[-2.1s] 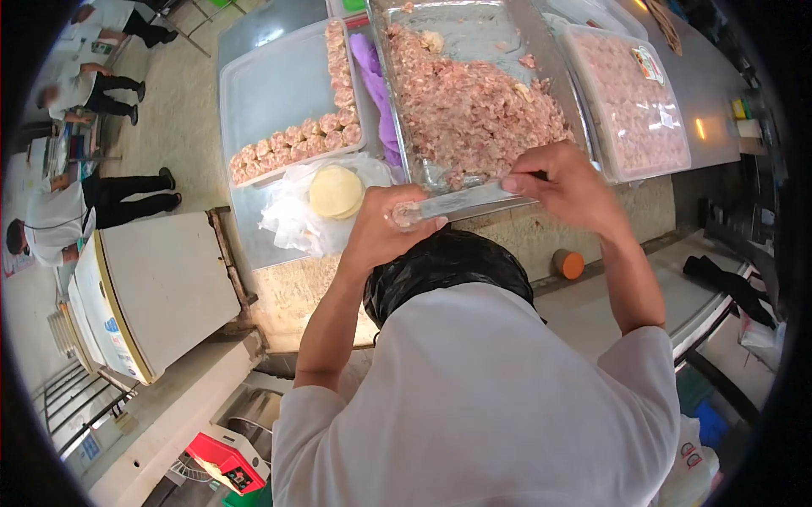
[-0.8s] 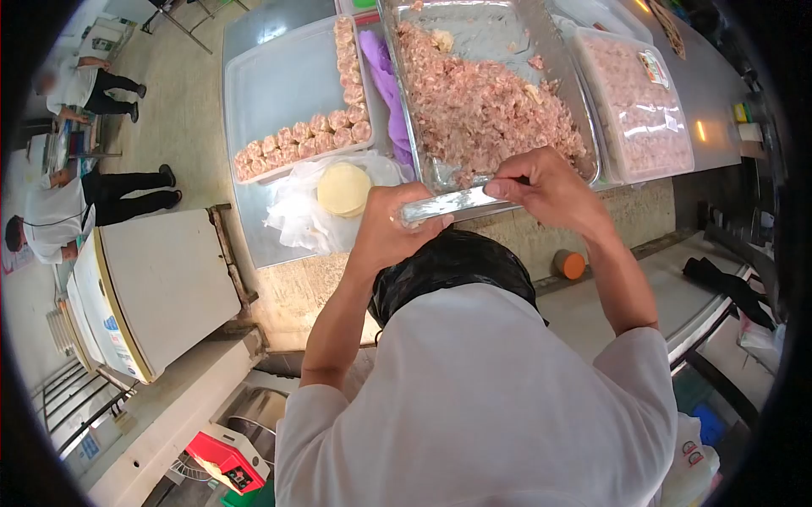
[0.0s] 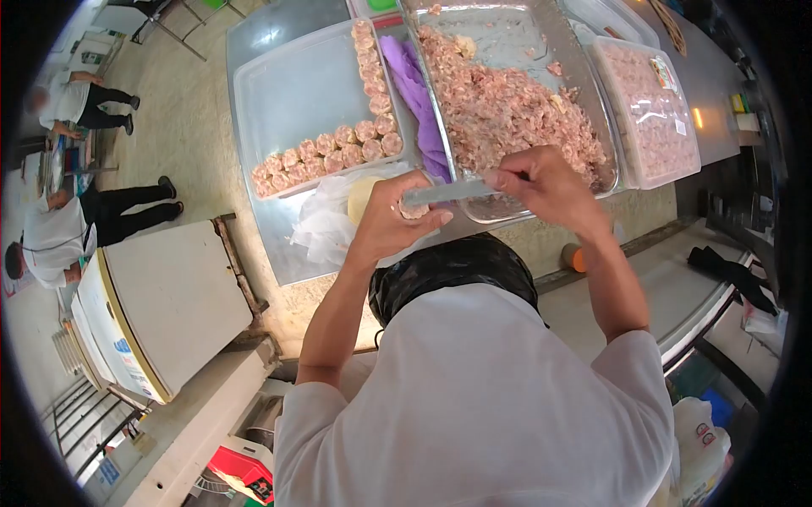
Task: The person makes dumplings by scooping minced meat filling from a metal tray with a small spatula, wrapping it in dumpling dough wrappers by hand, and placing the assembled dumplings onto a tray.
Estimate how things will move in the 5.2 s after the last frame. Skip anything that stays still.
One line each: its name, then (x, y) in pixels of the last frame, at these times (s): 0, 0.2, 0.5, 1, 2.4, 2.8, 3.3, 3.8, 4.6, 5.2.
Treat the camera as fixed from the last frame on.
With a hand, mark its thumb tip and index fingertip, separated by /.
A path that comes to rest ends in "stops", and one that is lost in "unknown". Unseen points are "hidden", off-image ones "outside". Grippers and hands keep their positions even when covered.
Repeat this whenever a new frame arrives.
small metal spatula: (452, 191) (467, 182) (462, 191) (464, 201) (421, 212) (592, 182) (568, 195) (562, 191) (492, 198) (490, 206)
open-topped meat dumpling: (412, 204) (393, 187) (343, 115) (361, 109) stops
dough wrapper / meat dumpling: hidden hidden hidden hidden (318, 202) (379, 219) (402, 222) (406, 227) (452, 175) (440, 179)
left hand: (449, 223)/(435, 202) (410, 209)/(412, 181) (342, 133)/(353, 111) (349, 119)/(362, 97) (295, 195)/(302, 177) (367, 212)/(370, 194) (393, 219)/(397, 196) (393, 221)/(402, 197) (416, 162)/(450, 149) (403, 168)/(439, 155)
right hand: (495, 180)/(513, 190) (503, 178)/(521, 191) (494, 195)/(502, 216) (495, 211)/(496, 227) (464, 235)/(448, 227) (630, 196)/(623, 195) (602, 204)/(595, 204) (590, 194)/(583, 194) (537, 226)/(528, 203) (533, 227)/(521, 211)

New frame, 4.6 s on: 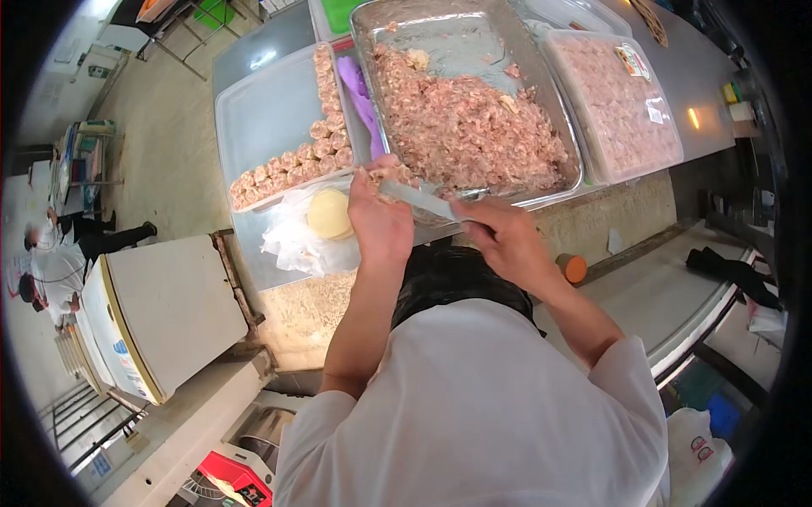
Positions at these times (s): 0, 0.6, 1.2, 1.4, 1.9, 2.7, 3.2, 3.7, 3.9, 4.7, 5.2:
small metal spatula: (421, 200) (420, 208) (411, 205) (411, 203) (457, 237) (469, 214) (509, 174) (467, 197) (484, 210) (460, 212) (465, 217)
dough wrapper / meat dumpling: (384, 181) (376, 186) (367, 190) (373, 191) (425, 250) (417, 200) (421, 195) (425, 193) (431, 215) (422, 222) (426, 225)
left hand: (349, 172)/(382, 157) (342, 179)/(372, 164) (327, 185)/(354, 167) (333, 180)/(358, 165) (458, 278)/(451, 251) (448, 216)/(434, 193) (454, 208)/(438, 198) (464, 208)/(454, 197) (464, 227)/(453, 211) (459, 234)/(446, 224) (458, 234)/(445, 225)
right hand: (472, 227)/(460, 203) (467, 228)/(454, 212) (460, 234)/(446, 206) (454, 223)/(443, 202) (493, 220)/(505, 216) (504, 221)/(516, 232) (543, 193)/(548, 198) (501, 213)/(508, 219) (522, 216)/(529, 217) (503, 209)/(507, 207) (511, 212)/(517, 210)

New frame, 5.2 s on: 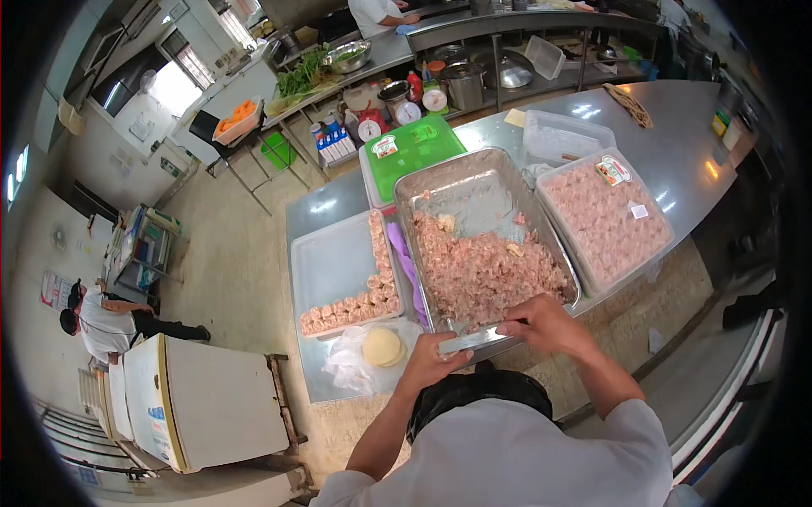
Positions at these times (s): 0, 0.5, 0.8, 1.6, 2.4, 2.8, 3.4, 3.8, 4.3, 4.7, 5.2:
small metal spatula: (472, 340) (485, 322) (479, 329) (467, 336) (438, 330) (445, 319) (432, 330) (439, 332) (442, 331) (437, 340) (384, 324)
dough wrapper / meat dumpling: (448, 349) (442, 341) (437, 340) (430, 351) (404, 342) (369, 319) (361, 283) stops
left hand: (471, 354)/(463, 349) (466, 357)/(457, 336) (465, 345)/(455, 337) (458, 351)/(447, 347) (430, 350)/(423, 340) (361, 327)/(383, 306) (352, 288)/(363, 274) (356, 286)/(363, 275) (357, 279)/(362, 265) (392, 344)/(384, 341) (377, 347)/(378, 349)
right hand: (504, 331)/(511, 330) (517, 313)/(532, 316) (508, 316)/(520, 317) (491, 325)/(505, 323) (461, 318)/(479, 325) (466, 315)/(480, 330) (452, 329)/(467, 345) (459, 332)/(473, 347) (463, 339)/(467, 341) (446, 358)/(445, 359) (391, 349)/(401, 346)

